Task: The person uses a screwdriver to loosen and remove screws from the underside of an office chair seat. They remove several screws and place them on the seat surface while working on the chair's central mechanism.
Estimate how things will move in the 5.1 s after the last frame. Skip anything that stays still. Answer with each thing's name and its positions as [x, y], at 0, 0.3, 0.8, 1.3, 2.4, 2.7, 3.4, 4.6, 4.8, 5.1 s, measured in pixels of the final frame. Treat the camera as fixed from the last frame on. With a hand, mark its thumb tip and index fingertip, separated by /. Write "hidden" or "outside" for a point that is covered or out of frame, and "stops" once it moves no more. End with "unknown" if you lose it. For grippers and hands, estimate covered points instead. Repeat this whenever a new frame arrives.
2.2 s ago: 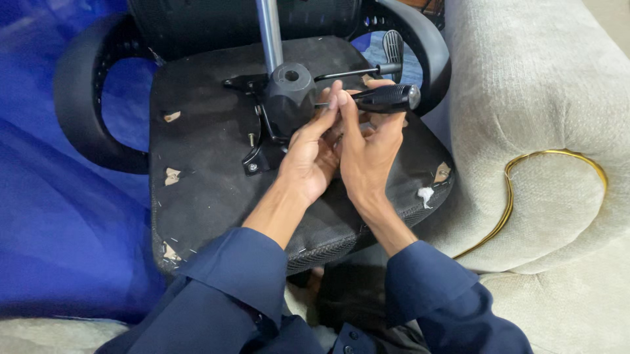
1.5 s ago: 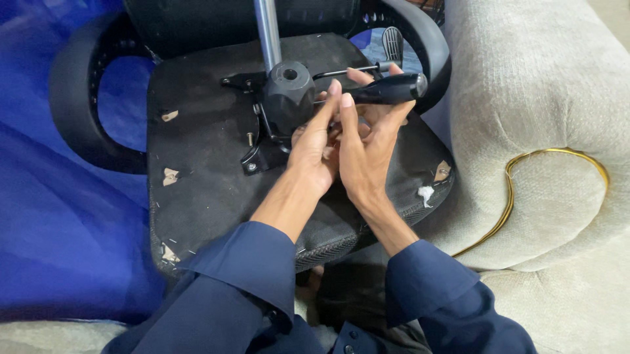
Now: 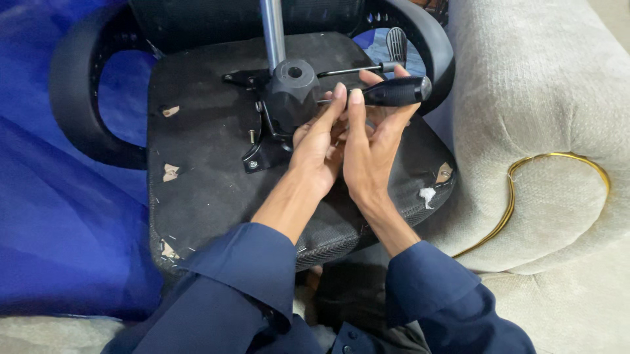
black-handled screwdriver: [386, 93] [392, 97] [391, 96] [388, 92] [386, 114] [379, 107] [378, 111] [386, 115] [381, 110] [381, 112]
left hand: [339, 87]/[338, 91] [340, 99]/[334, 92] [338, 98]/[343, 90] [339, 96]/[338, 94] [334, 121]/[335, 105] [335, 105]/[337, 109] [326, 109]/[341, 106] [334, 121]/[332, 104] [336, 111]/[337, 110] [330, 117]/[332, 102]
right hand: [357, 97]/[397, 70] [360, 86]/[399, 70] [352, 94]/[390, 73] [355, 90]/[386, 70] [348, 109]/[373, 96] [343, 114]/[381, 84] [338, 105]/[357, 85] [349, 107]/[372, 93] [347, 115]/[391, 84] [344, 108]/[375, 86]

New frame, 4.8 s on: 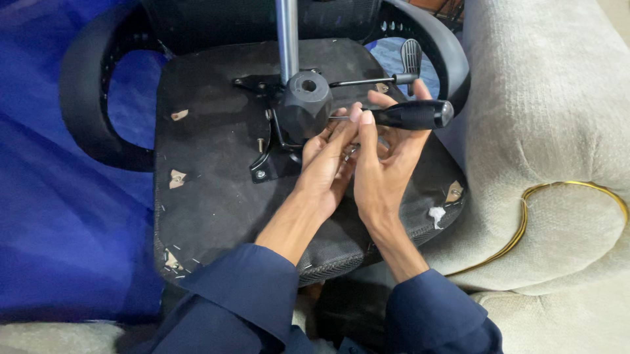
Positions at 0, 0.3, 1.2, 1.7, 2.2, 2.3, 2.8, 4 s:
black-handled screwdriver: [404, 115] [402, 117] [402, 104] [403, 103] [401, 102] [397, 104] [394, 107] [405, 104]
left hand: [355, 113]/[355, 111] [348, 120]/[349, 103] [349, 96]/[358, 103] [349, 100]/[357, 101] [351, 103]/[354, 102] [342, 102]/[364, 110] [336, 102]/[353, 108] [351, 118]/[347, 106]
right hand: [369, 119]/[417, 89] [364, 110]/[398, 89] [367, 116]/[416, 83] [364, 112]/[418, 77] [362, 112]/[407, 80] [358, 112]/[393, 84] [350, 112]/[380, 83] [368, 103]/[389, 84]

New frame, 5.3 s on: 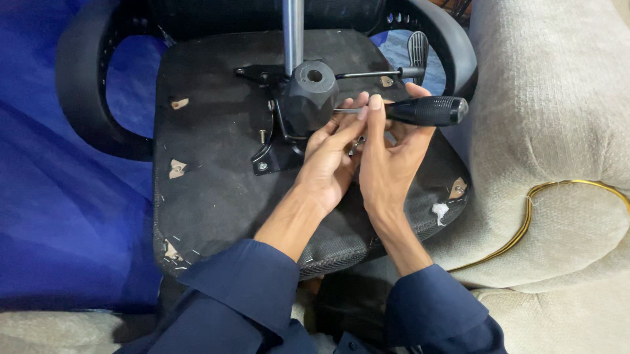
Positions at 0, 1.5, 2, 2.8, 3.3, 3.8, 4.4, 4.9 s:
black-handled screwdriver: [413, 111] [412, 112] [417, 104] [418, 110] [416, 111] [417, 101] [415, 98] [419, 92]
left hand: [356, 115]/[354, 101] [346, 115]/[351, 105] [354, 101]/[366, 110] [349, 116]/[355, 101] [349, 116]/[355, 108] [352, 105]/[354, 105] [350, 103]/[355, 106] [355, 98]/[362, 98]
right hand: [376, 103]/[411, 85] [369, 102]/[389, 87] [373, 112]/[415, 83] [374, 101]/[414, 84] [370, 105]/[412, 83] [376, 103]/[407, 84] [370, 107]/[390, 91] [379, 104]/[415, 72]

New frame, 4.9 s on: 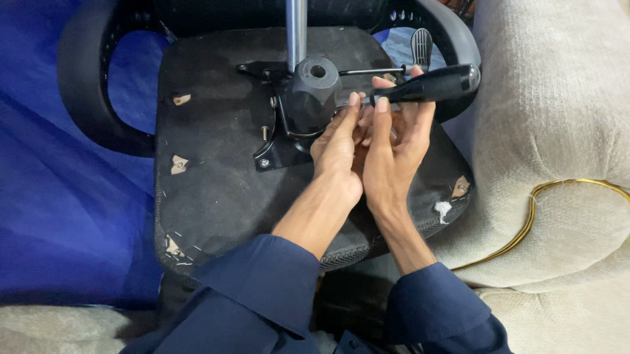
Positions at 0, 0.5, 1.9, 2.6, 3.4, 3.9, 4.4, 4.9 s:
black-handled screwdriver: [421, 88] [422, 100] [423, 105] [437, 107] [433, 107] [437, 103] [429, 78] [427, 68]
left hand: [356, 95]/[363, 94] [356, 102]/[363, 100] [358, 107]/[363, 105] [367, 112]/[367, 104] [359, 105]/[368, 103] [364, 109]/[366, 100] [361, 96]/[368, 100] [352, 89]/[357, 94]
right hand: [381, 100]/[418, 68] [384, 102]/[406, 75] [383, 102]/[391, 89] [397, 100]/[397, 91] [406, 99]/[416, 88] [400, 95]/[397, 92] [393, 90]/[394, 81] [400, 80]/[398, 58]

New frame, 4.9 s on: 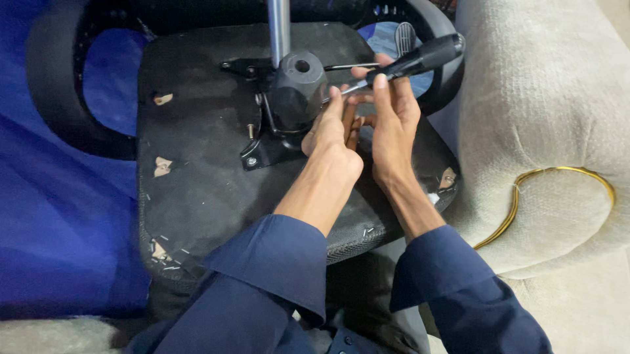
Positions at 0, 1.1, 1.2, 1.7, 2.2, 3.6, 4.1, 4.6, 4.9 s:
black-handled screwdriver: [408, 65] [412, 64] [411, 67] [403, 85] [396, 84] [392, 92] [390, 89] [395, 95] [396, 88]
right hand: [381, 78]/[378, 55] [380, 83]/[381, 76] [379, 85]/[383, 74] [370, 89]/[375, 70] [368, 87]/[389, 64] [356, 94]/[380, 78] [357, 95]/[393, 64] [358, 91]/[379, 65] [359, 97]/[403, 57]

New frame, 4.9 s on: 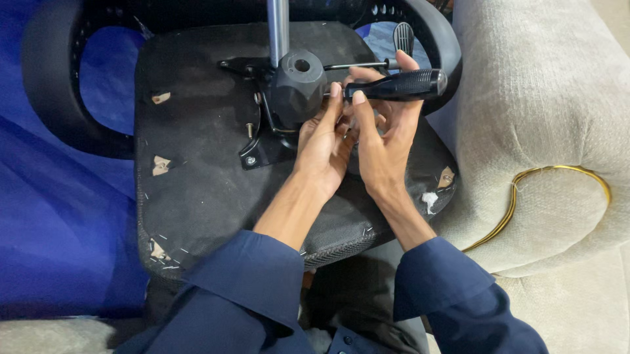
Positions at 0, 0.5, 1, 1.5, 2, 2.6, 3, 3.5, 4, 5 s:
left hand: [336, 88]/[351, 89] [337, 93]/[344, 80] [335, 93]/[342, 78] [343, 101]/[346, 82] [341, 103]/[343, 89] [342, 102]/[342, 86] [340, 102]/[341, 85] [335, 100]/[340, 87] [336, 99]/[344, 81] [346, 99]/[344, 90]
right hand: [357, 96]/[401, 56] [357, 96]/[401, 57] [350, 97]/[400, 60] [352, 98]/[403, 60] [359, 95]/[408, 60] [360, 96]/[416, 64] [361, 90]/[404, 65] [354, 92]/[381, 71] [361, 91]/[380, 72] [406, 88]/[410, 60]

